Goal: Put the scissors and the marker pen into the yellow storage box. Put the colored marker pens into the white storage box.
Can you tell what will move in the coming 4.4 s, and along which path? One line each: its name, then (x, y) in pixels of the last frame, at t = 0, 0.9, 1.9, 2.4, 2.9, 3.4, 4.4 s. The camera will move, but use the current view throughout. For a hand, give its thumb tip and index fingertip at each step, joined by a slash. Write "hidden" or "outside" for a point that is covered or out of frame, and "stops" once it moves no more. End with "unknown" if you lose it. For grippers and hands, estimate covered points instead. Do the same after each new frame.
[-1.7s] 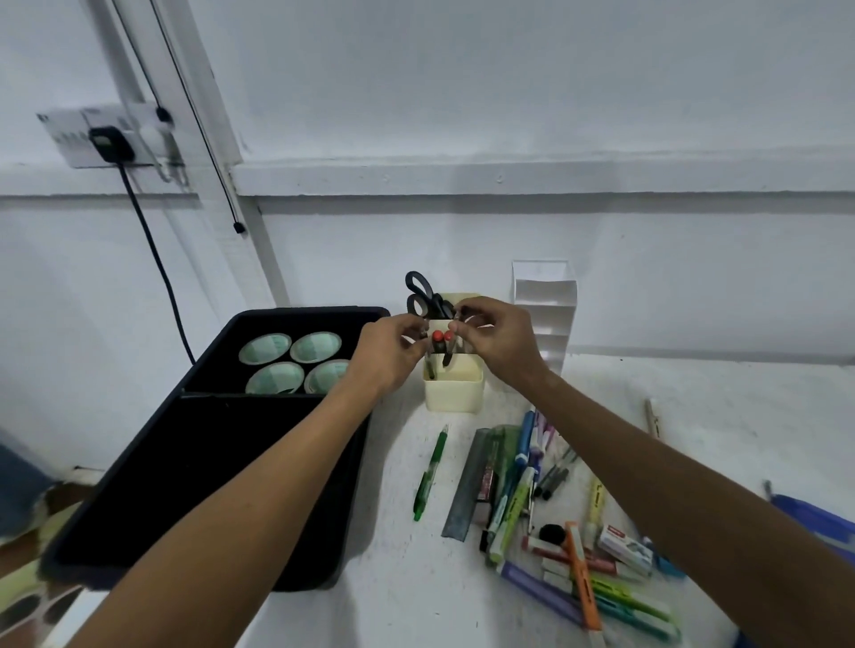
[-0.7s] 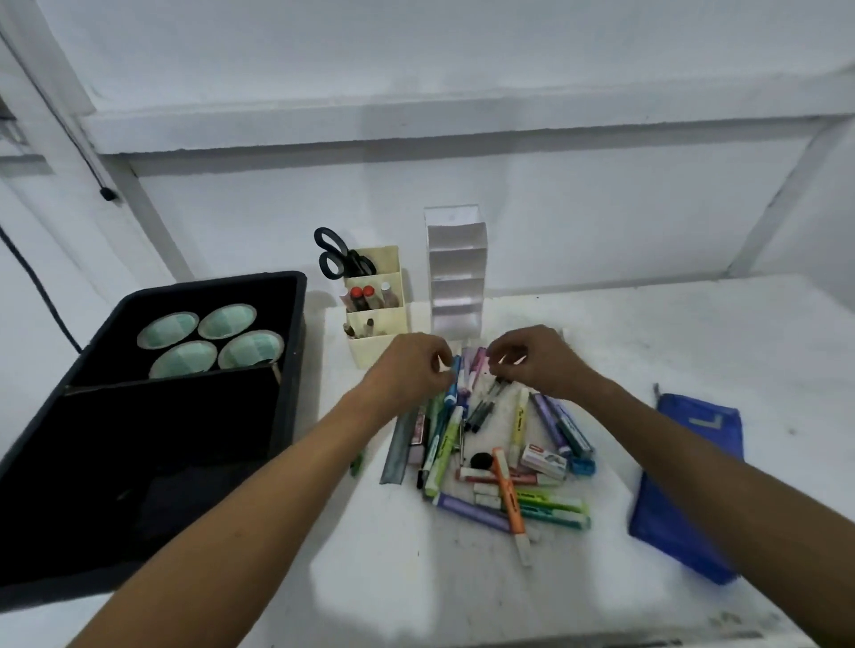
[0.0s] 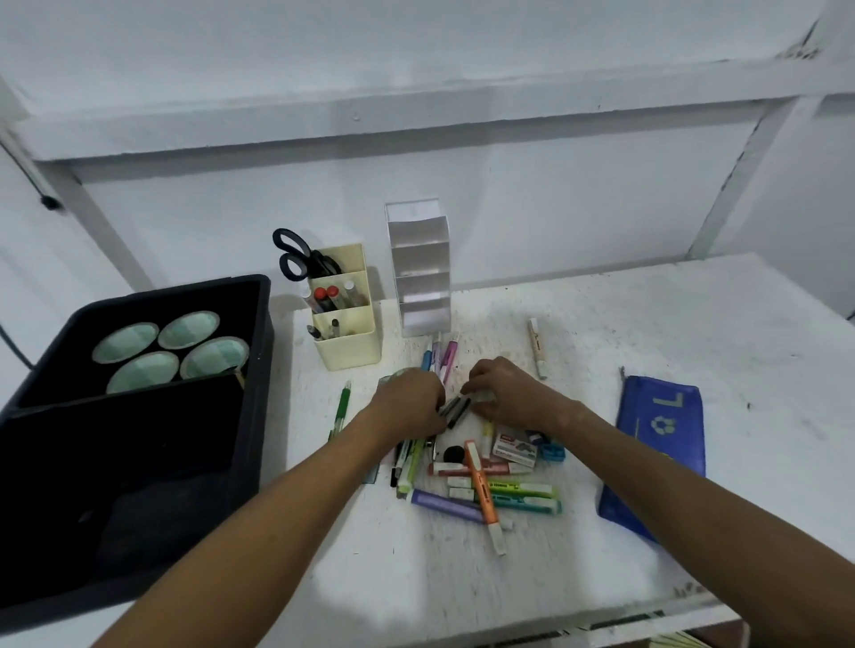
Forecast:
black-capped pen: (450, 405) (366, 312) (336, 316) (343, 325) stops
black-capped pen: (462, 410) (411, 314) (352, 311) (352, 324) stops
left hand: (443, 420)/(429, 420) (350, 292)/(348, 283) (330, 305)/(338, 305) (330, 321)/(340, 310) (360, 393)/(354, 378) (359, 432)/(352, 415) (425, 385)/(409, 388)
right hand: (471, 406)/(462, 393) (406, 315)/(398, 279) (354, 321)/(352, 316) (364, 330)/(359, 308) (398, 396)/(391, 377) (420, 398)/(417, 390) (450, 383)/(464, 386)

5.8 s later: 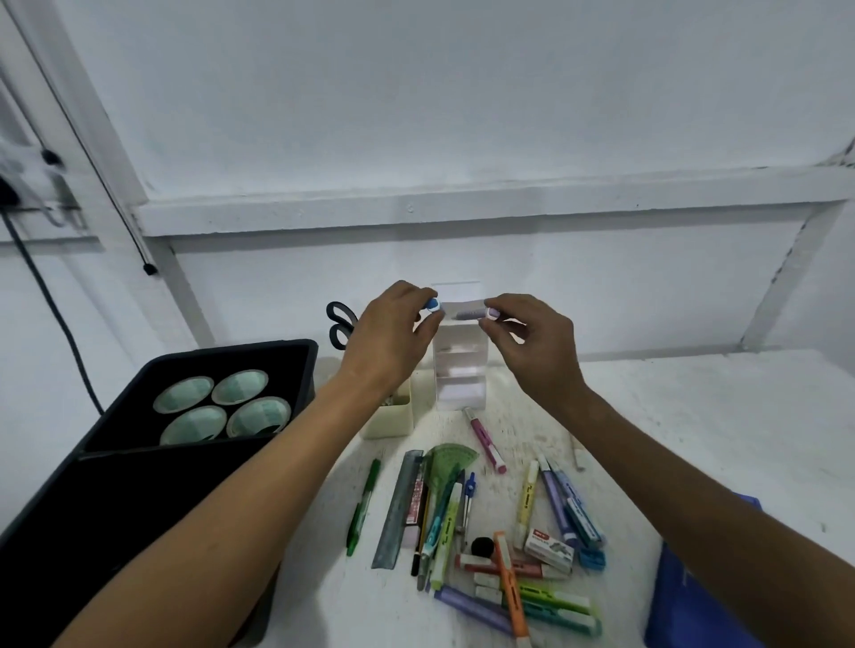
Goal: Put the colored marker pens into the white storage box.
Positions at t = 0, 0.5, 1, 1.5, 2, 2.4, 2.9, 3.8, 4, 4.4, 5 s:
blue highlighter: (432, 305) (438, 315) stops
lilac highlighter: (478, 314) (455, 317) (449, 318) stops
magenta highlighter: (485, 441) (485, 441) (485, 441) (485, 441) (485, 441) (485, 441) (499, 465) (479, 400) (479, 384) (450, 307) (453, 297)
peach highlighter: (577, 452) (577, 452) (577, 452) (577, 452) (577, 452) (577, 452) (577, 429) (574, 397) (560, 375) (511, 320) (495, 292)
left hand: (437, 309)/(433, 296) (444, 319)/(440, 315) (437, 320)/(442, 318) (436, 322)/(437, 320) (434, 323)/(432, 323) (451, 360)/(452, 348) (510, 454)/(493, 458) (470, 394)/(477, 387) (465, 370)/(472, 375) (458, 300)/(452, 302) (466, 303)/(452, 308)
right hand: (490, 320)/(486, 307) (453, 321)/(448, 320) (453, 321)/(443, 318) (451, 324)/(454, 329) (455, 328)/(448, 325) (487, 362)/(481, 349) (579, 452)/(597, 462) (561, 422)/(550, 393) (538, 361)/(540, 366) (497, 299)/(494, 318) (491, 293)/(489, 285)

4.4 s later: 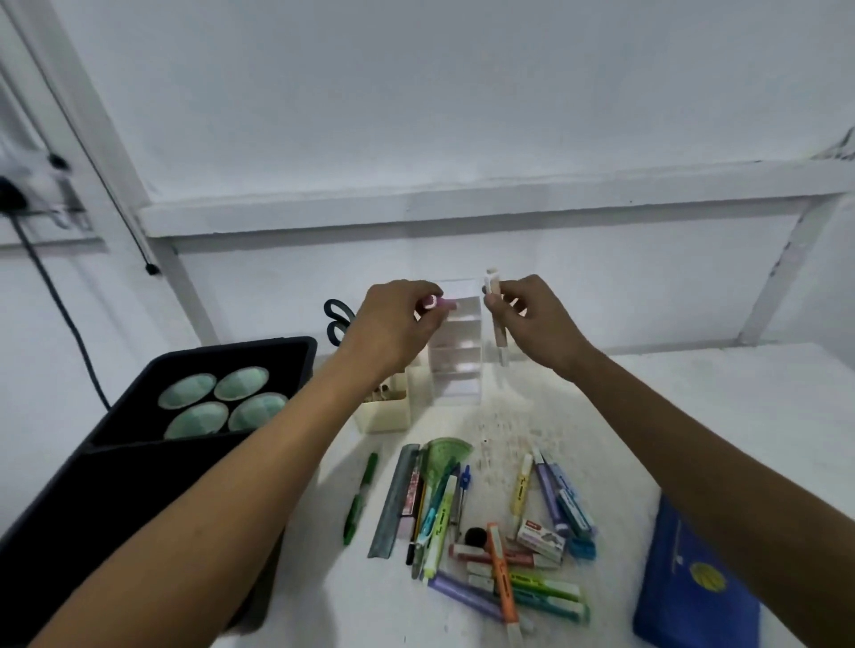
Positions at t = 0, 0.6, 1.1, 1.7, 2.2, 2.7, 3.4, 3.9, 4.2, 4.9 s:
magenta highlighter: (440, 303) (444, 294) (452, 306) (453, 317) stops
peach highlighter: (497, 315) (482, 289) (473, 308) (464, 314) stops
pale yellow highlighter: (521, 493) (521, 493) (521, 493) (521, 493) (521, 493) (521, 493) (493, 481) (445, 369) (417, 335) (431, 342)
violet highlighter: (549, 492) (549, 492) (549, 492) (549, 492) (549, 492) (549, 492) (547, 490) (482, 390) (470, 362) (459, 344)
left hand: (448, 297)/(443, 298) (457, 299)/(444, 304) (461, 311)/(444, 322) (457, 314)/(454, 303) (454, 321)/(456, 306) (475, 403)/(473, 381) (510, 480)/(503, 453) (459, 377)/(451, 340) (419, 328)/(414, 305) (430, 339)/(432, 329)
right hand: (487, 295)/(484, 314) (482, 289)/(480, 281) (467, 315)/(462, 309) (458, 321)/(453, 306) (462, 325)/(456, 307) (520, 419)/(520, 414) (534, 498)/(559, 484) (492, 395)/(488, 407) (480, 377)/(474, 363) (448, 352)/(452, 348)

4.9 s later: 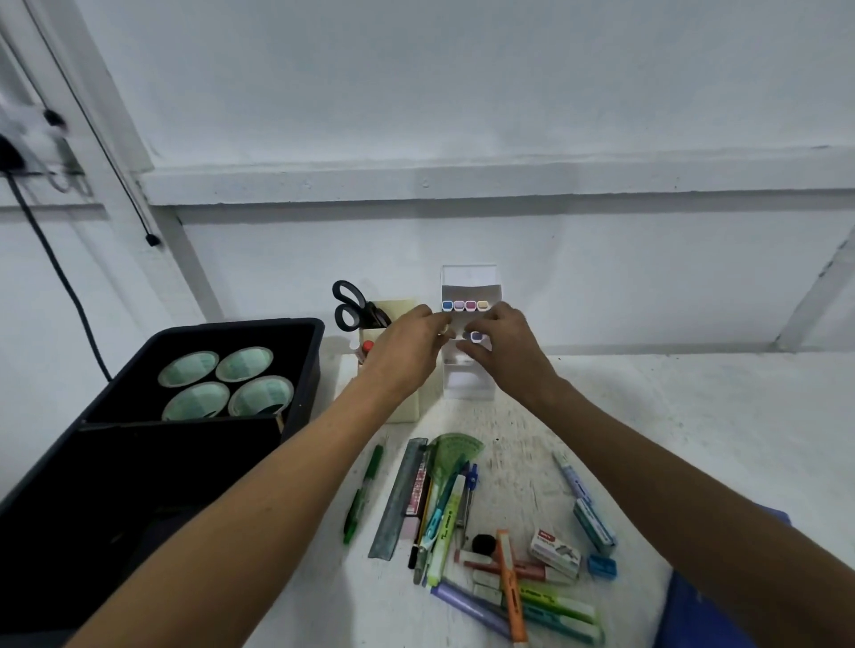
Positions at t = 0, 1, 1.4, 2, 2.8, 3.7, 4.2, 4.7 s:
pale lime highlighter: (446, 529) (446, 529) (446, 529) (446, 529) (458, 518) (465, 314) (470, 323) (471, 335)
orange highlighter: (510, 589) (510, 589) (510, 589) (510, 589) (520, 590) (517, 321) (493, 329) (484, 335)
left hand: (445, 330)/(448, 319) (451, 337)/(455, 329) (446, 340)/(448, 329) (435, 433)/(439, 408) (452, 548)/(433, 537) (466, 320)/(468, 305) (470, 328)/(471, 328) (466, 337)/(472, 338)
right hand: (464, 345)/(468, 340) (461, 339)/(451, 328) (462, 344)/(454, 331) (480, 436)/(474, 429) (488, 548)/(501, 524) (515, 329)/(521, 317) (494, 338)/(491, 325) (483, 338)/(473, 333)

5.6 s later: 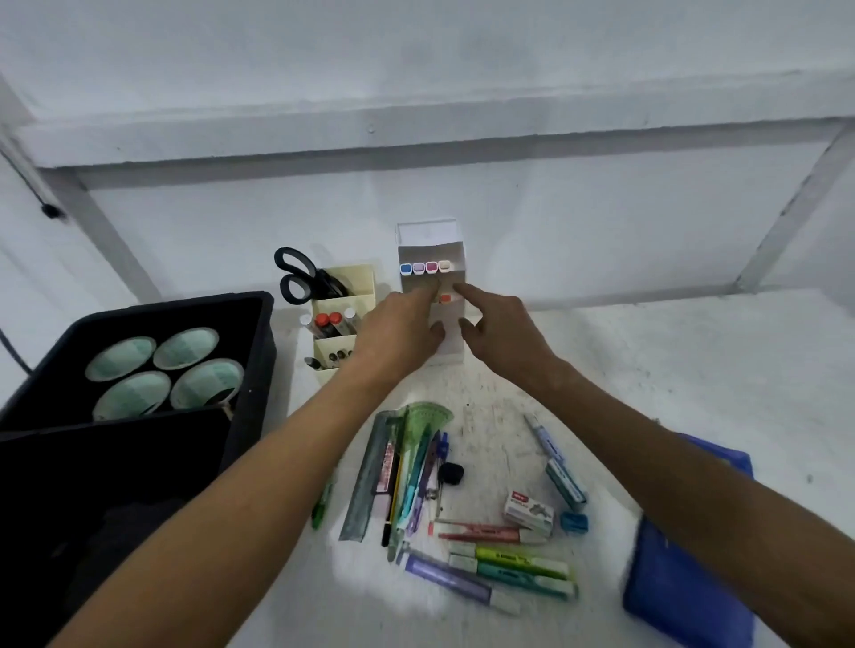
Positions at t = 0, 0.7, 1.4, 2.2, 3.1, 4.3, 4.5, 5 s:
coral red highlighter: (485, 533) (485, 533) (452, 487) (407, 321) (414, 331) stops
periwinkle blue highlighter: (545, 441) (550, 451) (521, 436) (446, 330) (424, 330) stops
left hand: (439, 320)/(440, 285) (472, 529)/(475, 510) (442, 474)/(440, 459) (404, 326)/(412, 312) (403, 328)/(407, 332) (426, 575)/(430, 528) (422, 588)/(428, 544) (419, 569)/(427, 545)
right hand: (464, 318)/(454, 280) (564, 482)/(571, 468) (542, 434)/(541, 423) (456, 336)/(448, 319) (421, 332)/(417, 327) (529, 555)/(525, 538) (542, 572)/(536, 546) (547, 574)/(535, 543)

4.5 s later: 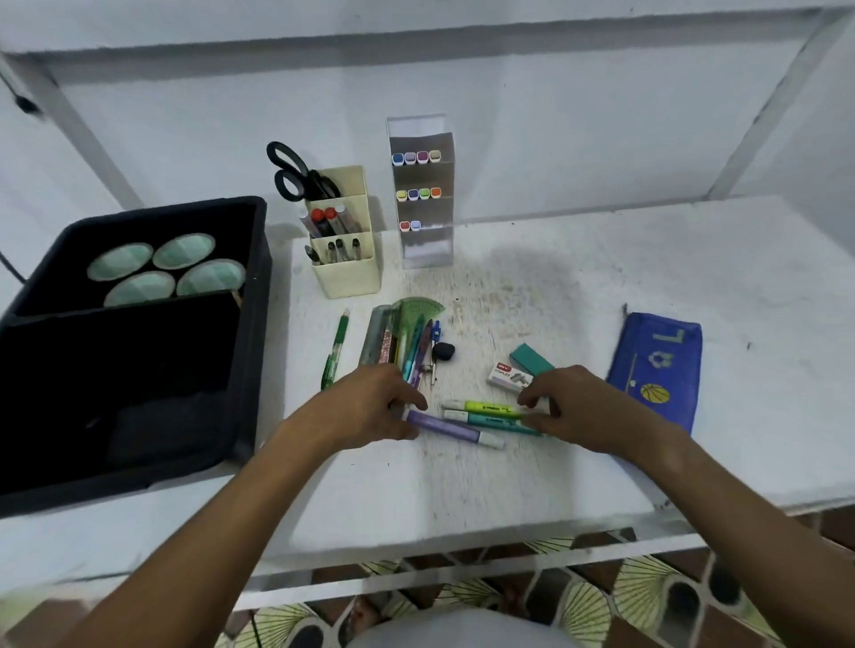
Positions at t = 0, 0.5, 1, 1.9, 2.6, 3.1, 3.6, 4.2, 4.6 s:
purple highlighter: (453, 429) (453, 422) (422, 312) (423, 215) (426, 225) stops
neon yellow highlighter: (490, 409) (493, 408) (486, 314) (452, 218) (439, 224) stops
teal highlighter: (496, 422) (496, 422) (496, 422) (496, 422) (496, 422) (496, 422) (496, 422) (492, 420) (487, 392)
left hand: (422, 428)/(425, 400) (418, 416)/(425, 401) (395, 298)/(402, 292) (428, 216)/(417, 224) (421, 225)/(431, 220) (422, 227)/(428, 224) (430, 276)/(426, 248) (418, 345)/(406, 330) (418, 343)/(408, 326)
right hand: (522, 414)/(517, 399) (526, 416)/(516, 397) (511, 321)/(512, 308) (456, 225)/(450, 210) (434, 229)/(426, 215) (437, 228)/(431, 215) (447, 275)/(448, 250) (505, 432)/(495, 403) (503, 397)/(495, 388)

